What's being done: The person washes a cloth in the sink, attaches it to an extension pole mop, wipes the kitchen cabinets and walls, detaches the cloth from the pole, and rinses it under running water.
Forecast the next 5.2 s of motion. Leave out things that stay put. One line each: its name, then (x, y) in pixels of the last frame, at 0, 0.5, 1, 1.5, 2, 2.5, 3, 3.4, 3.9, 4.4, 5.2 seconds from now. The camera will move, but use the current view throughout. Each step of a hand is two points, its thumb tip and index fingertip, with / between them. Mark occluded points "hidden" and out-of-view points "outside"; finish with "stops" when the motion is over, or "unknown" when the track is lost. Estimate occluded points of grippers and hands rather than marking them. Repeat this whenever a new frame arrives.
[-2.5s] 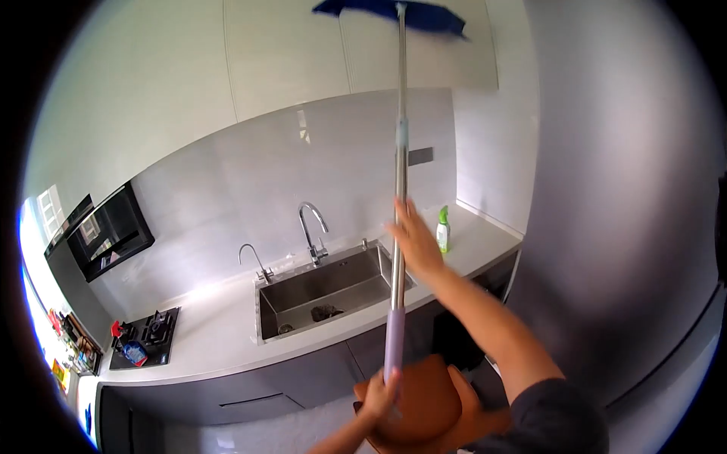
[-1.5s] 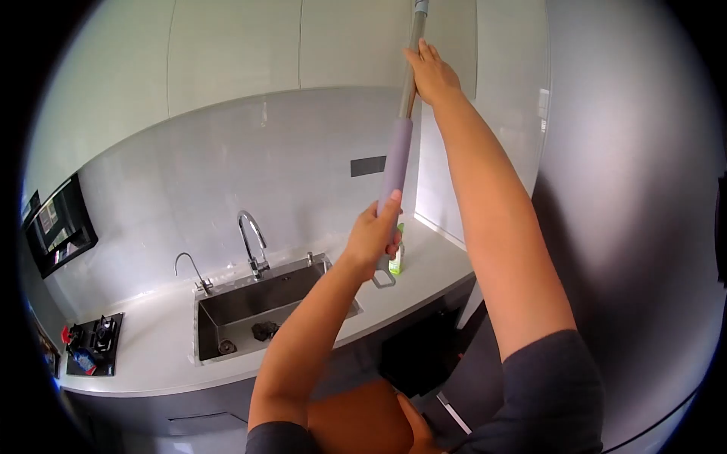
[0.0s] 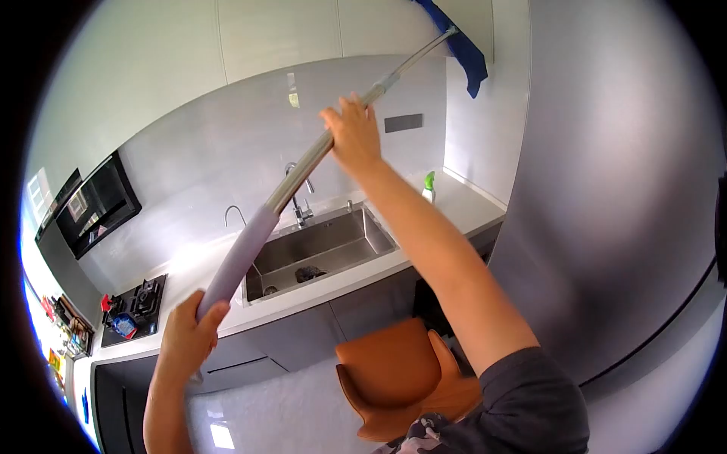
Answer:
metal extension mop pole: (312, 159) (394, 86) (232, 154) (52, 319) (44, 294) (55, 298) hidden hidden hidden hidden hidden
blue cleaning cloth: (460, 42) (484, 47) (374, 52) (76, 197) (64, 204) hidden hidden hidden hidden hidden hidden
left hand: (225, 305)/(216, 320) (343, 142)/(308, 155) (147, 280)/(132, 277) unknown
right hand: (332, 125)/(326, 113) (414, 63)/(419, 63) (281, 97)/(297, 101) unknown

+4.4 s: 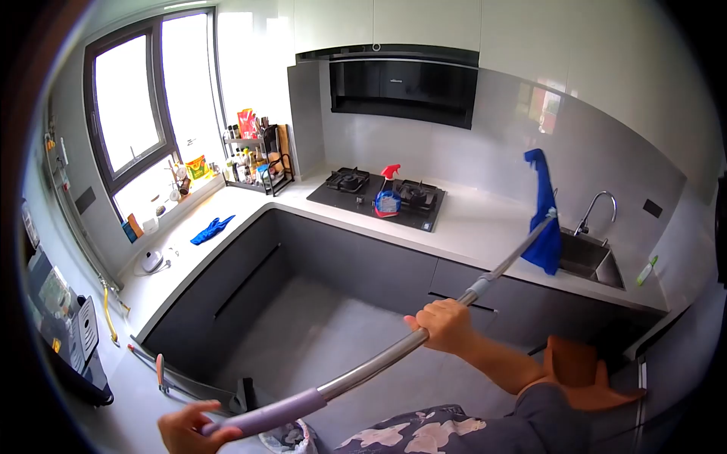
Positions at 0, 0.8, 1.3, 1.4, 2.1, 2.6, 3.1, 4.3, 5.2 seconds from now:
metal extension mop pole: (420, 336) (595, 238) (623, 376) (630, 396) (619, 422) (606, 425) (603, 427) (380, 356) (397, 354)
blue cleaning cloth: (544, 219) (533, 382) (470, 354) (489, 352) (499, 362) (506, 348) (493, 347) (450, 354) (513, 320)
left hand: (230, 423)/(212, 413) (386, 324)/(390, 308) (395, 393)/(386, 368) (394, 396)/(389, 383) (409, 385)/(405, 381) (413, 371)/(397, 368) (416, 370)/(409, 368) (412, 358)/(432, 372) (357, 370)/(347, 361)
right hand: (412, 319)/(432, 328) (579, 232)/(577, 252) (702, 312)/(690, 324) unknown

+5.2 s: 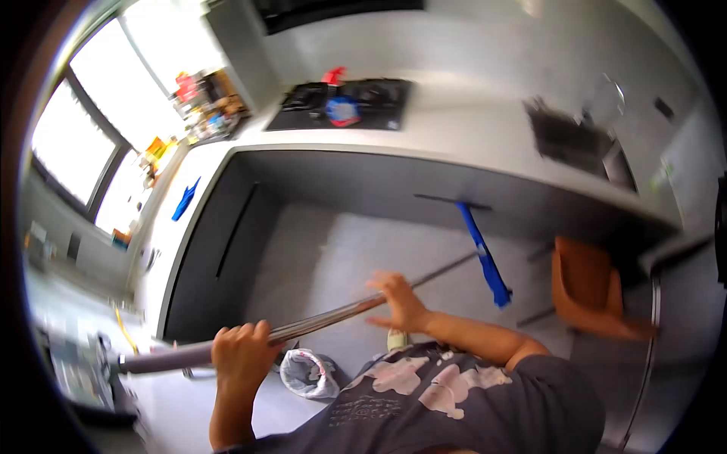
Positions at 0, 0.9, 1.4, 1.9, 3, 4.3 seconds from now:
metal extension mop pole: (329, 317) (384, 310) (372, 273) (435, 120) (464, 112) (484, 76)
blue cleaning cloth: (486, 259) (570, 208) (575, 136) outside (501, 10) outside
left hand: (281, 346)/(263, 341) (276, 377)/(266, 368) (282, 341)/(277, 332) (348, 281)/(344, 272) (427, 236)/(420, 237) (458, 210)/(449, 217)
right hand: (370, 317)/(373, 285) (426, 276)/(426, 278) (415, 223)/(416, 225) (456, 58)/(454, 70) (469, 73)/(480, 65) (481, 40)/(492, 33)

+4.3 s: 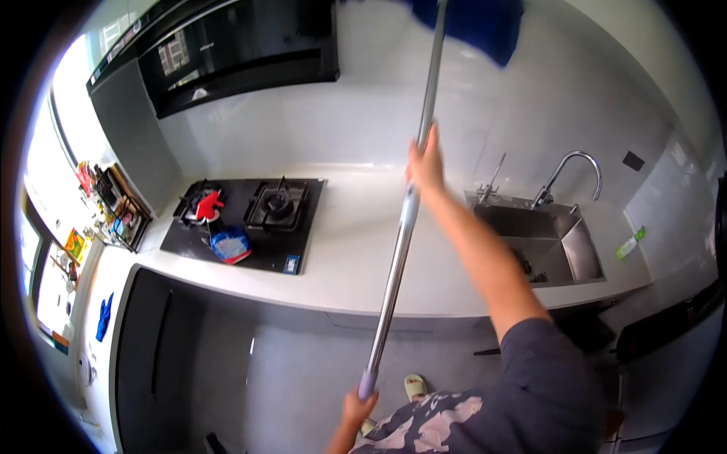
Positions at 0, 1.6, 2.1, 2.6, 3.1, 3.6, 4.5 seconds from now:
metal extension mop pole: (409, 216) hidden hidden hidden (475, 231) (452, 289) (501, 218)
blue cleaning cloth: (477, 23) hidden hidden hidden (536, 51) (517, 128) (570, 67)

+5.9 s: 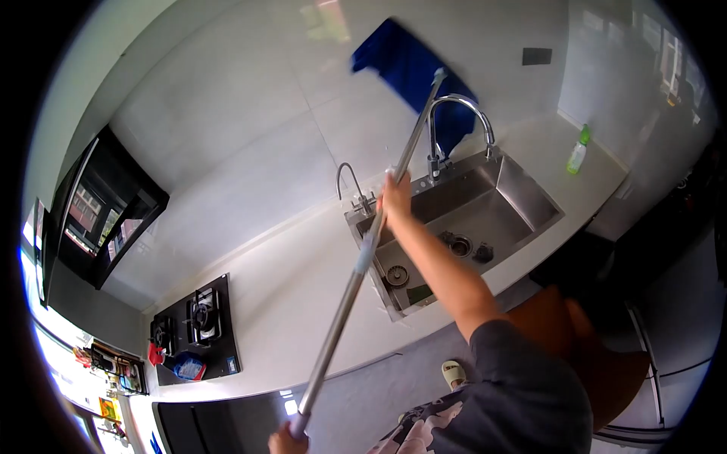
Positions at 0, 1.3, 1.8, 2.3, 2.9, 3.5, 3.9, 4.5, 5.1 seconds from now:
metal extension mop pole: (363, 261) (227, 315) (390, 149) (461, 121) (418, 132) (533, 100) (599, 132) (585, 156) (596, 151)
blue cleaning cloth: (418, 77) (346, 138) (496, 32) (549, 26) (545, 62) (606, 48) (628, 36) (618, 59) (634, 50)
left hand: (305, 441)/(294, 431) outside (287, 360)/(269, 350) (379, 283)/(357, 267) (236, 321)/(221, 275) (445, 225)/(437, 185) (564, 222)/(556, 215) (550, 243)/(547, 240) (536, 250)/(528, 240)
right hand: (387, 174)/(393, 173) (253, 239)/(266, 237) (424, 78)/(434, 83) (459, 97)/(485, 95) (428, 110)/(441, 106) (535, 81)/(550, 81) (603, 103)/(620, 94) (587, 137)/(604, 126) (599, 127)/(610, 127)

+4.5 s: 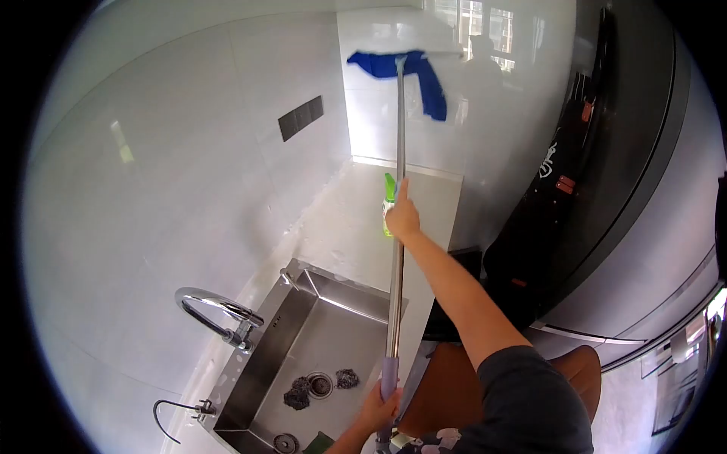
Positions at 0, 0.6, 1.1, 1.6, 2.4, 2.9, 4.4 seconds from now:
metal extension mop pole: (398, 250) (410, 246) (417, 403) outside hidden outside outside
blue cleaning cloth: (407, 70) (434, 40) (562, 106) (626, 406) hidden hidden outside
left hand: (401, 392)/(396, 385) (388, 415)/(373, 402) outside unknown
right hand: (392, 210)/(410, 179) (402, 202)/(420, 184) (432, 365)/(424, 346) outside unknown

